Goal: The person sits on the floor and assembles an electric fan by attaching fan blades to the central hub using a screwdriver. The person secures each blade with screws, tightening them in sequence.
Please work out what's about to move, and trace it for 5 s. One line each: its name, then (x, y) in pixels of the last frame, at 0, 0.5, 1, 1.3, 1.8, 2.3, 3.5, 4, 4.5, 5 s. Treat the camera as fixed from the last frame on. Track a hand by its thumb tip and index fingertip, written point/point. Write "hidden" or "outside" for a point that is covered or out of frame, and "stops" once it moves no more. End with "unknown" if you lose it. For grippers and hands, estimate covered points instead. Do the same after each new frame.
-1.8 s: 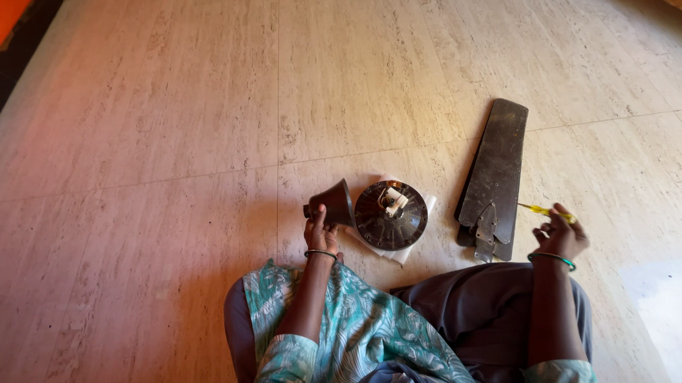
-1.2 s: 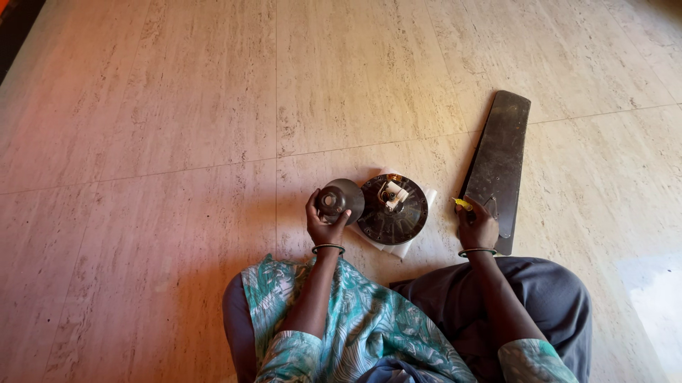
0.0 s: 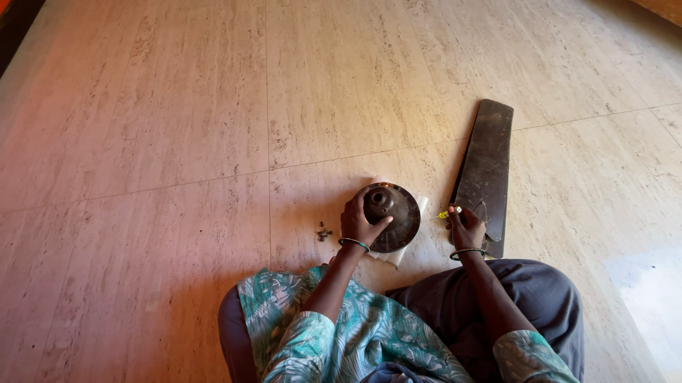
yellow screwdriver: (447, 214) (446, 216) (454, 223) (465, 210) (541, 211) (515, 211) hidden (515, 213) stops
left hand: (390, 219)/(367, 186) (393, 232)/(369, 195) (339, 242)/(328, 214) (335, 246)/(323, 224) (337, 239)/(334, 228) (338, 247)/(337, 233) (337, 253)/(336, 239) stops
right hand: (450, 207)/(452, 206) (451, 208)/(456, 207) (470, 203)/(461, 211) (455, 202)/(455, 211) (514, 209)/(534, 220) (490, 209)/(514, 217) (488, 213)/(515, 227) (491, 210)/(510, 226) (496, 207)/(511, 222) (498, 206)/(513, 220)

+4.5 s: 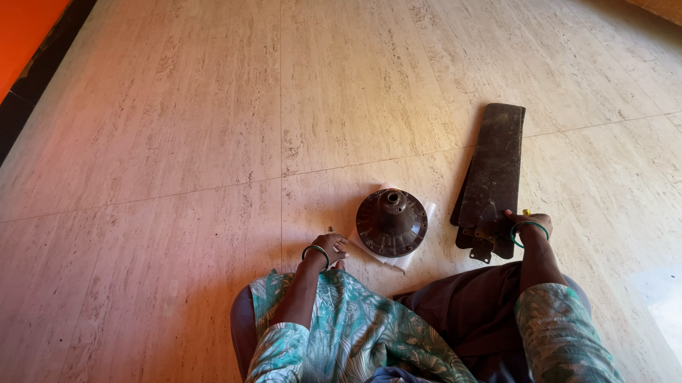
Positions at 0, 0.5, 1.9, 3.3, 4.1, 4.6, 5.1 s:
yellow screwdriver: (525, 214) (526, 213) (525, 203) (436, 222) (432, 241) (429, 253) (429, 252)
dark brown fan blade: (494, 173) (494, 173) (489, 170) (268, 221) (255, 222) (262, 225) (276, 226)
left hand: (346, 257)/(345, 243) (346, 257)/(344, 243) (346, 256)/(345, 243) (273, 224)/(282, 230) (265, 233)/(276, 238) (256, 235)/(275, 242) (264, 236)/(286, 243)
right hand: (504, 210)/(519, 225) (505, 209)/(521, 223) (505, 199)/(507, 198) (423, 216)/(426, 212) (415, 239)/(419, 247) (410, 248)/(411, 253) (412, 248)/(412, 254)

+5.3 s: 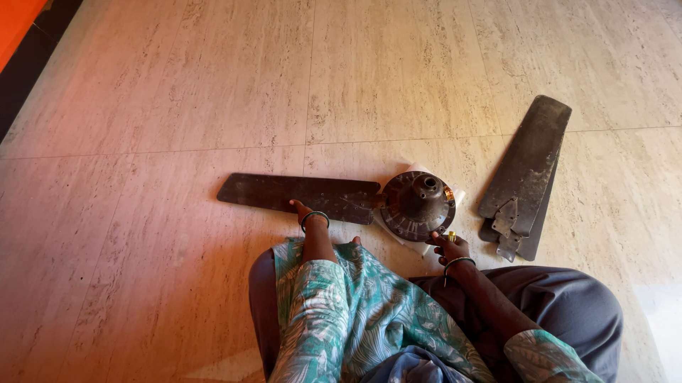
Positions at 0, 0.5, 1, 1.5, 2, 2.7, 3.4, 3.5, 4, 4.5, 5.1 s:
yellow screwdriver: (451, 236) (449, 236) (449, 235) (447, 236) (446, 236) (453, 234) (555, 209) (548, 211) hidden hidden hidden
dark brown fan blade: (303, 197) (307, 189) (306, 184) (312, 177) (314, 168) (320, 161) stops
left hand: (287, 198)/(306, 210) (321, 198)/(321, 204) (321, 200)/(324, 200) (326, 193)/(323, 194) (328, 187)/(309, 178) (329, 181)/(310, 176) (358, 220)/(351, 199) (360, 224)/(358, 204) (357, 225)/(357, 203) (355, 228)/(357, 213) (351, 226)/(355, 218)
right hand: (433, 231)/(433, 238) (432, 231)/(431, 236) (431, 231)/(432, 236) (431, 232)/(431, 236) (430, 229)/(431, 234) (433, 230)/(436, 231) (526, 207)/(542, 223) (521, 209)/(542, 222) (520, 211)/(545, 221) (517, 214)/(544, 221) (525, 212)/(540, 221)

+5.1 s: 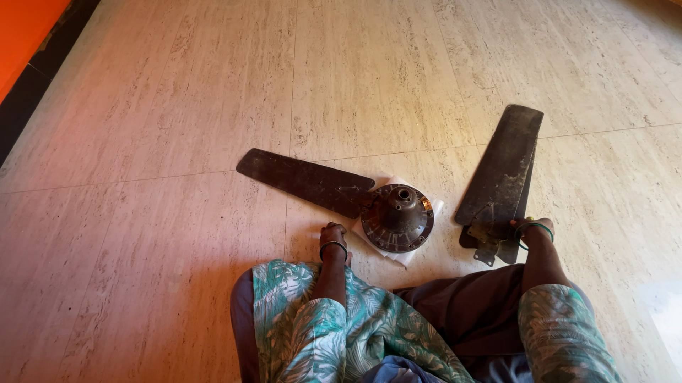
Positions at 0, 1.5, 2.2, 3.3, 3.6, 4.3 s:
yellow screwdriver: hidden (521, 208) (488, 194) (453, 172) (458, 178) (461, 219)
dark brown fan blade: (502, 173) (506, 169) (507, 142) (443, 130) (439, 137) (439, 137)
small metal screw: hidden (303, 222) (320, 209) (327, 214) (326, 214) (342, 214)
left hand: (339, 240)/(343, 231) (305, 223)/(301, 217) (320, 211)/(318, 206) (328, 216)/(326, 211) (327, 215)/(325, 211) (342, 215)/(340, 212)
right hand: (506, 218)/(522, 227) (497, 207)/(508, 211) (468, 185)/(477, 186) (437, 167)/(441, 166) (445, 173)/(447, 170) (453, 222)/(453, 216)

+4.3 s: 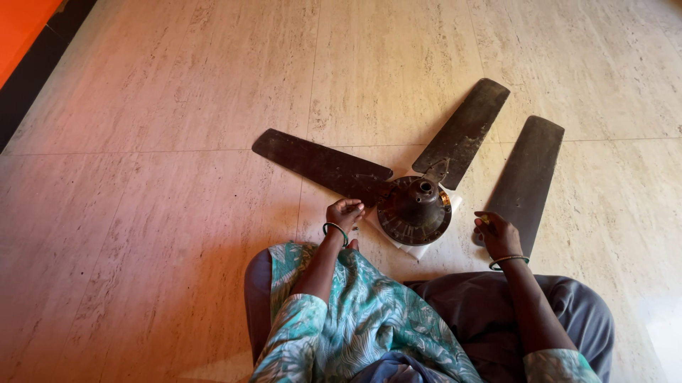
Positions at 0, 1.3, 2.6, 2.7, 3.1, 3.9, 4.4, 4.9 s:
yellow screwdriver: (485, 219) (474, 222) stops
dark brown fan blade: (323, 167) (322, 165) (315, 185) (315, 185) (309, 195) (305, 200) stops
left hand: (362, 205)/(360, 202) (375, 196)/(378, 188) (331, 197)/(330, 200) (333, 198)/(332, 201) (318, 231)/(329, 224) (355, 254)/(333, 220) (361, 246)/(335, 219) (360, 246)/(336, 217)
right hand: (476, 222)/(477, 215) (467, 222)/(467, 221) stops

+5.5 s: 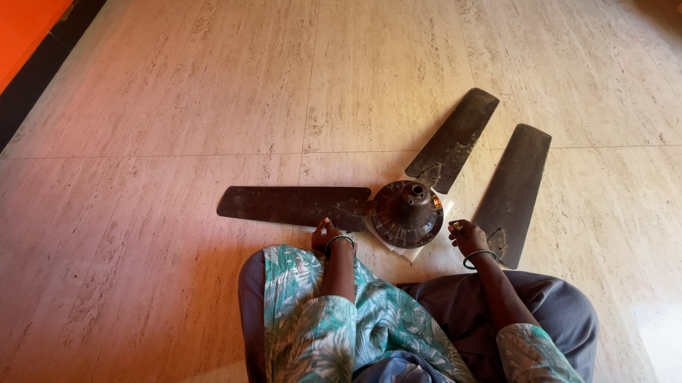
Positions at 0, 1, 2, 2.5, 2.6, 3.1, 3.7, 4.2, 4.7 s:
yellow screwdriver: (457, 227) (458, 231) (455, 231) (455, 231) (454, 230) (460, 227) (376, 191) (381, 182) (378, 185)
left hand: (336, 219)/(329, 225) (373, 202)/(373, 198) stops
right hand: (449, 226)/(449, 224) (450, 231)/(451, 229) (448, 232)/(450, 230) (447, 231)/(450, 230) (447, 231)/(450, 229) (451, 225)/(454, 219) (381, 185)/(374, 167) (387, 177)/(382, 163) (384, 179)/(379, 169)

